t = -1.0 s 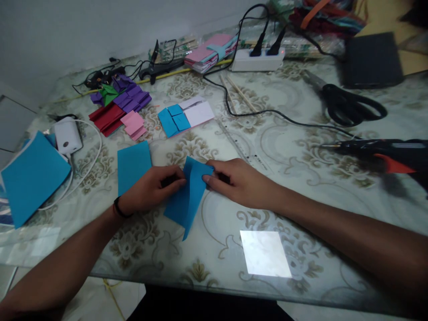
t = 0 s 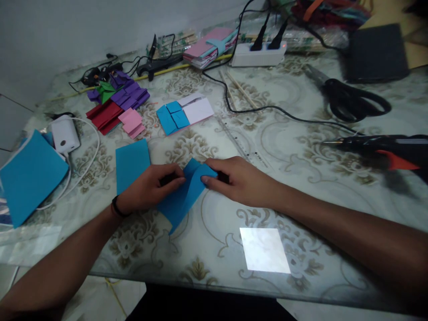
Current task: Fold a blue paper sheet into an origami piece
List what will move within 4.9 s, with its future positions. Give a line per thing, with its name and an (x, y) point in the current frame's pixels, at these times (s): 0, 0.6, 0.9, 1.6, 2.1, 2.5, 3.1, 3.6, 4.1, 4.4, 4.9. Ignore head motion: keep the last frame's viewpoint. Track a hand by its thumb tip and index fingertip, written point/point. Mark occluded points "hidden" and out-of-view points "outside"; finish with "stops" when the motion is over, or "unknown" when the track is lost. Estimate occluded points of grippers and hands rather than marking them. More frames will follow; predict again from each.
right hand: (201, 180)/(204, 183) (201, 179)/(207, 184) (200, 179)/(207, 184) (200, 179)/(205, 184) (200, 174)/(208, 184) (200, 174)/(209, 184) (201, 177)/(214, 184) stops

